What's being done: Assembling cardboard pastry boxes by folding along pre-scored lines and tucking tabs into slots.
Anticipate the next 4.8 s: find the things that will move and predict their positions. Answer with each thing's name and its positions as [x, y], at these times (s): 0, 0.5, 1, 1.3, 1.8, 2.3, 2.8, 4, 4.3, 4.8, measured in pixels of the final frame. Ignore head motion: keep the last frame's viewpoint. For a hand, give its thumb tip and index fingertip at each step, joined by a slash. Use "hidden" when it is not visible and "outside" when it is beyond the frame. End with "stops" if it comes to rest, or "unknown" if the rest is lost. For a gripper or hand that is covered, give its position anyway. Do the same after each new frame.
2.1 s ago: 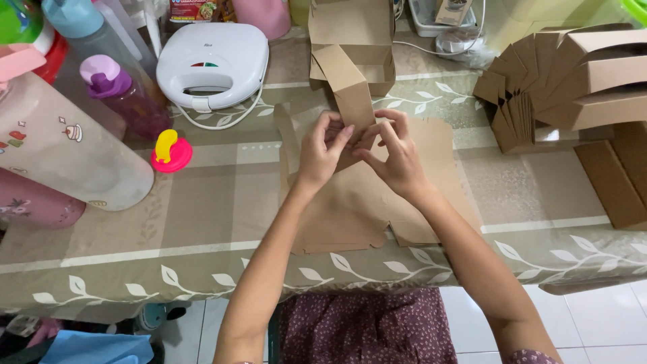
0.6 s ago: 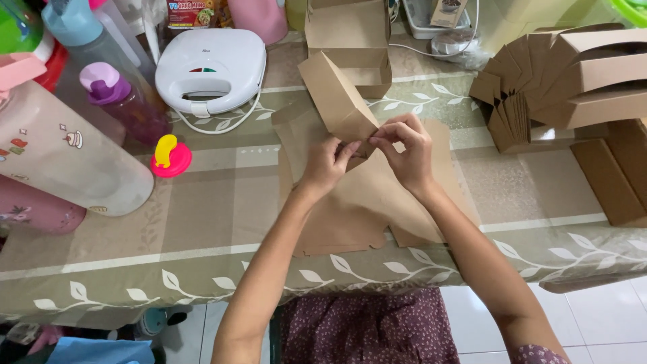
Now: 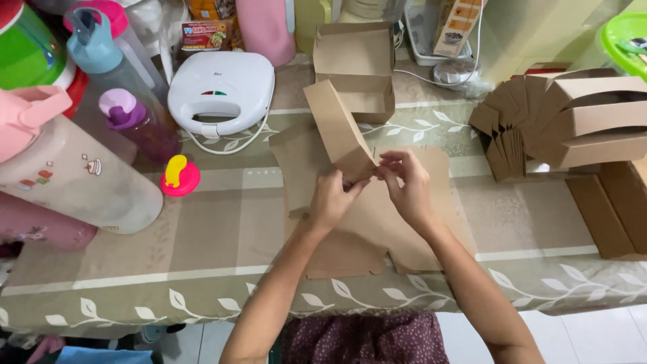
brown cardboard pastry box: [326, 147] [340, 162] [339, 151] [337, 156] [359, 133] [366, 126] [361, 130] [360, 147] [356, 157] [353, 155]
left hand: [365, 181]/[353, 181] [384, 213]/[368, 189] [330, 226]/[323, 176] [300, 209]/[299, 207] [336, 159]/[328, 162] [351, 160]/[356, 145] [348, 172]/[357, 160] [359, 222]/[356, 205] [342, 225]/[340, 214] [354, 226]/[340, 217]

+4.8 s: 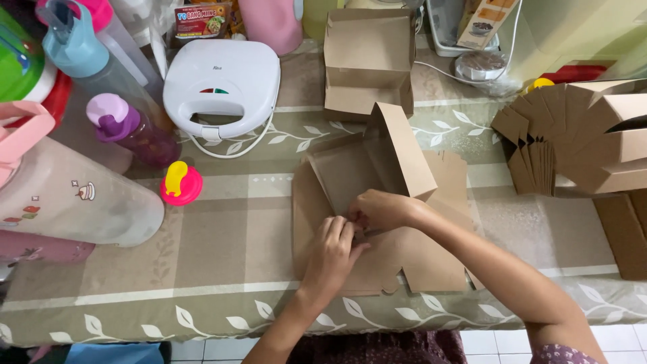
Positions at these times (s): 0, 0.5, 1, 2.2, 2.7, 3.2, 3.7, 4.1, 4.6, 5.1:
brown cardboard pastry box: [368, 168] [371, 169] [388, 181] [382, 162] [379, 161] [382, 162] [387, 170] [387, 168] [347, 165] [374, 175]
left hand: [367, 245]/[352, 236] [359, 236]/[356, 236] [376, 247]/[374, 237] [373, 214]/[365, 217] [371, 210]/[362, 216] [373, 217]/[362, 228] [374, 243]/[377, 226] [388, 238]/[375, 230] [400, 188]/[390, 187] [354, 202]/[345, 199]
right hand: [362, 226]/[358, 227] [360, 227]/[363, 228] [364, 231]/[367, 228] [384, 202]/[379, 203] [379, 206]/[374, 205] [386, 213]/[377, 216] [379, 225]/[376, 226] [384, 227]/[384, 226] [416, 213]/[447, 174] [429, 167]/[422, 162]

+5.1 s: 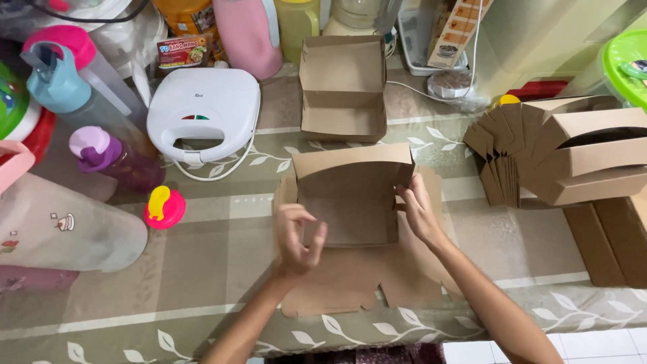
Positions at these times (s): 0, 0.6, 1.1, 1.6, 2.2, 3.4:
brown cardboard pastry box: [351, 194] [356, 184] [356, 187] [370, 118] [357, 41] [341, 83]
left hand: [325, 224]/[316, 221] [308, 173]/[315, 175] [312, 170]/[312, 176] [341, 113]/[330, 115] [304, 117]/[304, 106] [290, 120]/[299, 114]
right hand: [402, 185]/[396, 180] [394, 155]/[390, 156] [393, 169]/[408, 148] [368, 188]/[363, 177] [339, 109]/[332, 104] [337, 129]/[332, 132]

